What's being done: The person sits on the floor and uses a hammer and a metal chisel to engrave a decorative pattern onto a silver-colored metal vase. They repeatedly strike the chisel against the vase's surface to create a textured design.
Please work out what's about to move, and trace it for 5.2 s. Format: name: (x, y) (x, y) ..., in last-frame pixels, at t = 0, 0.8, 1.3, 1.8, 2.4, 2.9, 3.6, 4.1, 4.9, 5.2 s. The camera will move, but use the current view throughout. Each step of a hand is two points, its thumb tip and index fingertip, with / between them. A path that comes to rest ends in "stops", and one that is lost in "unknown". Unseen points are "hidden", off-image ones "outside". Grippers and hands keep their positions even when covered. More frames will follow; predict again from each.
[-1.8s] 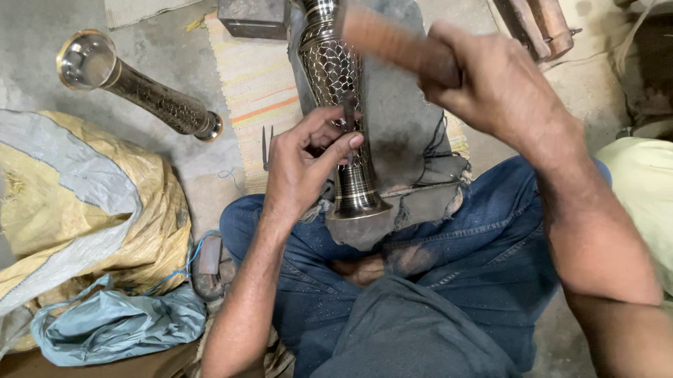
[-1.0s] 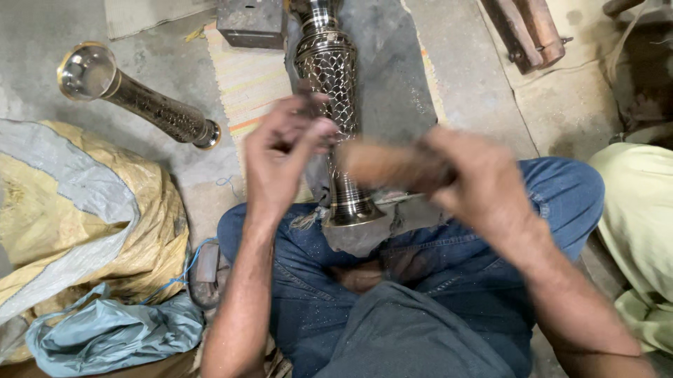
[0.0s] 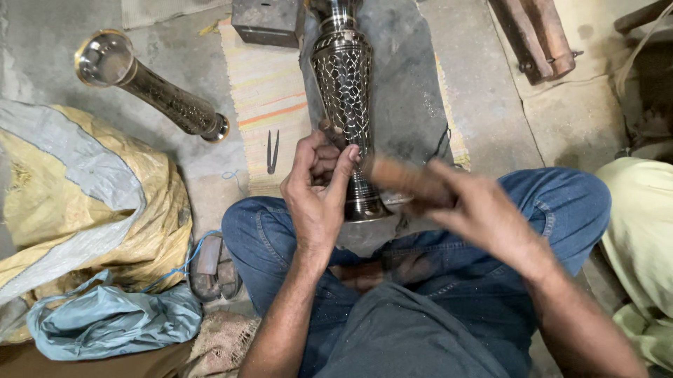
wooden mallet stick: (429, 187) (398, 78) (408, 81) (390, 66) (388, 214) (378, 220) (387, 23) (388, 51) (437, 102) (445, 102)
small metal chisel: (341, 144) (327, 143) (334, 131) (330, 132) (259, 148) (312, 117) (324, 113) (331, 115) (372, 109) (368, 97)
engraved metal vase: (347, 107) (347, 107) (347, 107) (347, 107) (336, 103) (336, 100) (337, 88) stops
left hand: (351, 153)/(332, 136) (337, 152)/(322, 142) (343, 145)/(334, 117) (341, 144)/(326, 126) (265, 146)/(254, 143) (324, 123)/(313, 110) (335, 119)/(318, 109) (342, 119)/(324, 108) (375, 121)/(378, 95) (374, 113)/(376, 83)
right hand: (418, 212)/(418, 182) (394, 85)/(392, 63) (411, 101)/(415, 72) (398, 80)/(405, 59) (386, 224)/(380, 195) (385, 220)/(365, 195) (373, 46)/(378, 7) (391, 66)/(392, 32) (433, 122)/(443, 102) (440, 118)/(457, 101)

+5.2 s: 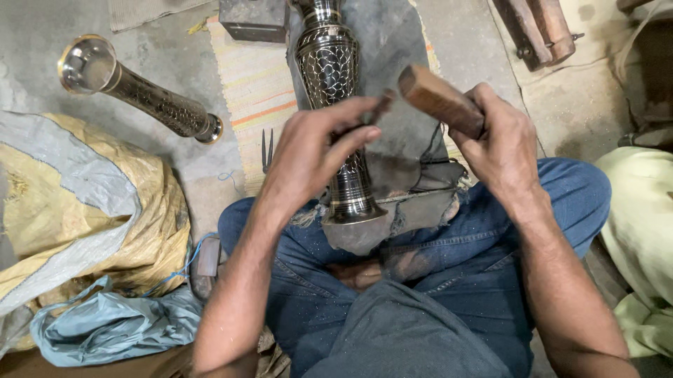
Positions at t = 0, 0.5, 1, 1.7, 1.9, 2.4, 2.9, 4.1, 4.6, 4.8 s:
wooden mallet stick: (457, 110) (387, 53) (364, 67) (397, 212) (417, 195) (399, 75) (392, 80) (474, 115) (460, 157) (484, 146)
small metal chisel: (372, 117) (324, 123) (317, 141) (269, 154) (301, 143) (320, 147) (324, 153) (382, 140) (394, 161) (388, 140)
engraved metal vase: (333, 98) (333, 98) (333, 98) (331, 108) (344, 113) stops
left hand: (379, 135)/(380, 100) (336, 133)/(318, 111) (330, 140)/(316, 144) (281, 151)/(269, 152) (315, 152)/(300, 133) (335, 154)/(312, 145) (340, 155)/(318, 154) (384, 160)/(381, 127) (392, 178)/(401, 147) (385, 163)/(386, 130)
right hand: (452, 128)/(471, 110) (397, 72)/(406, 40) (375, 40)/(351, 34) (395, 232)/(392, 195) (403, 221)/(403, 169) (393, 88)/(384, 50) (387, 74)/(377, 58) (446, 135)/(462, 110) (452, 163)/(468, 151) (459, 150)/(481, 144)

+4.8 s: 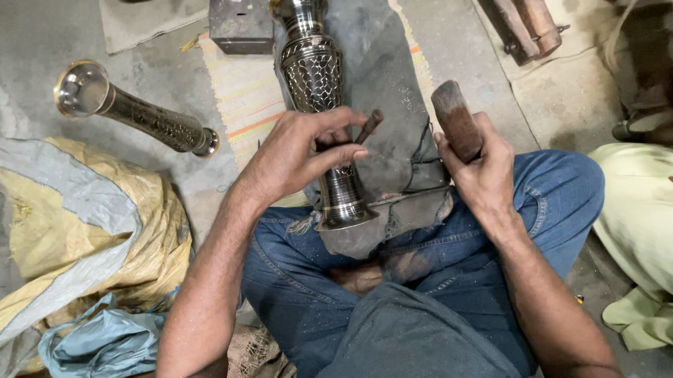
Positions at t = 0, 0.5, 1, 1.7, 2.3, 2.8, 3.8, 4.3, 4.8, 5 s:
wooden mallet stick: (464, 134) (469, 132) (429, 115) (442, 114) (454, 139) (436, 121) (427, 87) (435, 97) (443, 123) (444, 136)
small metal chisel: (364, 134) (372, 150) (350, 138) (361, 137) (382, 150) (364, 136) (328, 145) (350, 139) (371, 138) (375, 141)
left hand: (362, 157)/(362, 124) (365, 172)/(379, 139) (355, 158)/(349, 120) (362, 159)/(359, 131) (378, 169)/(385, 139) (368, 157)/(360, 133) (344, 153)/(328, 141) (359, 153)/(346, 129) (374, 158)/(371, 129) (374, 163)/(375, 136)
right hand: (440, 140)/(461, 133) (441, 137)/(462, 120) (432, 115)/(441, 109) (438, 135)/(449, 112) (446, 145)/(458, 127) (436, 141)/(441, 116) (426, 99)/(422, 70) (424, 116)/(439, 97) (435, 141)/(446, 129) (437, 154)/(447, 133)

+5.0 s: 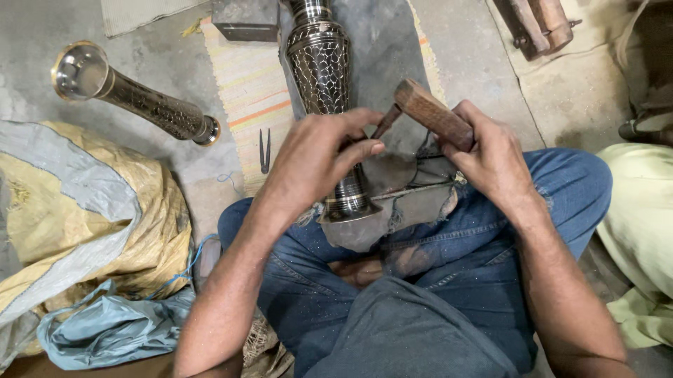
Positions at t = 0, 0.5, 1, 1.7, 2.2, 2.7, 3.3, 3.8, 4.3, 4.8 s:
wooden mallet stick: (450, 126) (404, 68) (405, 56) (461, 85) (472, 97) (486, 129) (442, 81) (406, 48) (363, 34) (377, 212)
small metal chisel: (381, 129) (316, 121) (324, 119) (359, 126) (359, 138) (367, 147) (348, 127) (317, 119) (305, 123) (253, 137)
left hand: (379, 152)/(380, 124) (327, 131)/(313, 109) (333, 132)/(319, 112) (356, 151)/(357, 116) (354, 156)/(364, 123) (354, 162)/(372, 136) (343, 147)/(342, 114) (323, 134)/(323, 105) (317, 132)/(310, 112) (263, 137)/(253, 126)
right hand: (443, 145)/(453, 124) (397, 80)/(403, 55) (403, 66)/(398, 40) (430, 109)/(450, 95) (436, 101)/(462, 86) (452, 97)/(475, 103) (424, 97)/(446, 75) (397, 71)/(411, 43) (371, 64)/(367, 31) (373, 226)/(367, 185)

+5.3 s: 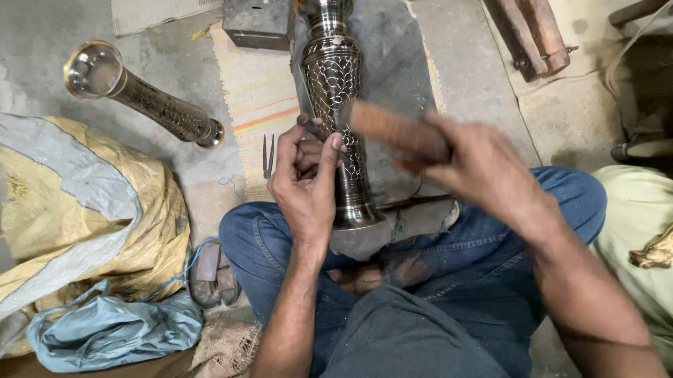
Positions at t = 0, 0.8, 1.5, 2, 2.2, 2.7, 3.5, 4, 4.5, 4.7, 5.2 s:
wooden mallet stick: (426, 139) (407, 42) (438, 80) (464, 111) (464, 119) (463, 138) (396, 61) (357, 50) (395, 43) (408, 41) (447, 98)
small metal chisel: (322, 135) (328, 134) (356, 124) (382, 126) (382, 126) (388, 139) (329, 136) (310, 142) (324, 130) (337, 121) (368, 122)
left hand: (334, 139)/(315, 123) (341, 138)/(317, 128) (364, 137)/(350, 114) (385, 141)/(382, 111) (383, 146)/(382, 115) (383, 157)/(391, 126) (341, 143)/(325, 126) (323, 139)/(306, 144) (336, 135)/(319, 121) (347, 133)/(333, 113) (370, 140)/(366, 108)
right hand: (413, 168)/(423, 141) (399, 62)/(406, 20) (435, 92)/(438, 56) (444, 141)/(455, 121) (443, 137)/(458, 126) (452, 138)/(469, 127) (400, 78)/(401, 51) (364, 47)/(354, 33) unknown

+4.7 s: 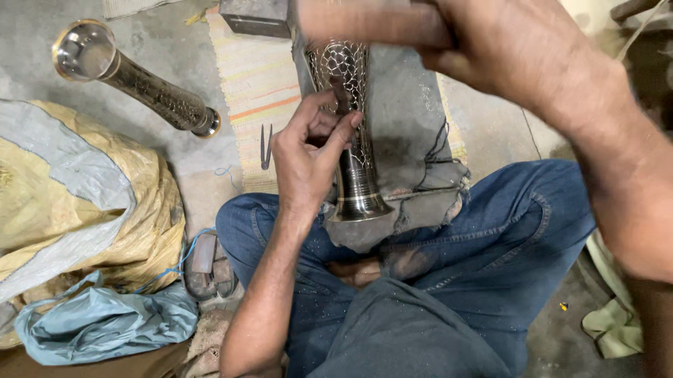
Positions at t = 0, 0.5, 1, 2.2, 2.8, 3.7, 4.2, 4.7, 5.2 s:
wooden mallet stick: (421, 23) (455, 86) (461, 100) (371, 6) (383, 87) (447, 82) (449, 61) (465, 54) (465, 104)
small metal chisel: (344, 107) (376, 108) (382, 119) (324, 112) (306, 135) (351, 119) (353, 127) (367, 110) (389, 109)
left hand: (354, 119)/(340, 98) (377, 126)/(373, 94) (380, 138)/(392, 106) (335, 123)/(322, 100) (314, 132)/(301, 126) (361, 125)/(342, 110) (360, 127)/(342, 123) (375, 122)/(361, 99) (393, 122)/(386, 93)
right hand: (432, 57)/(437, 21) (440, 100)/(456, 77) (456, 97)/(476, 82) (389, 33)/(392, 10) (389, 114)/(393, 86) (438, 97)/(442, 58) (443, 52)/(459, 39) (455, 82)/(468, 44) (456, 114)/(470, 92)

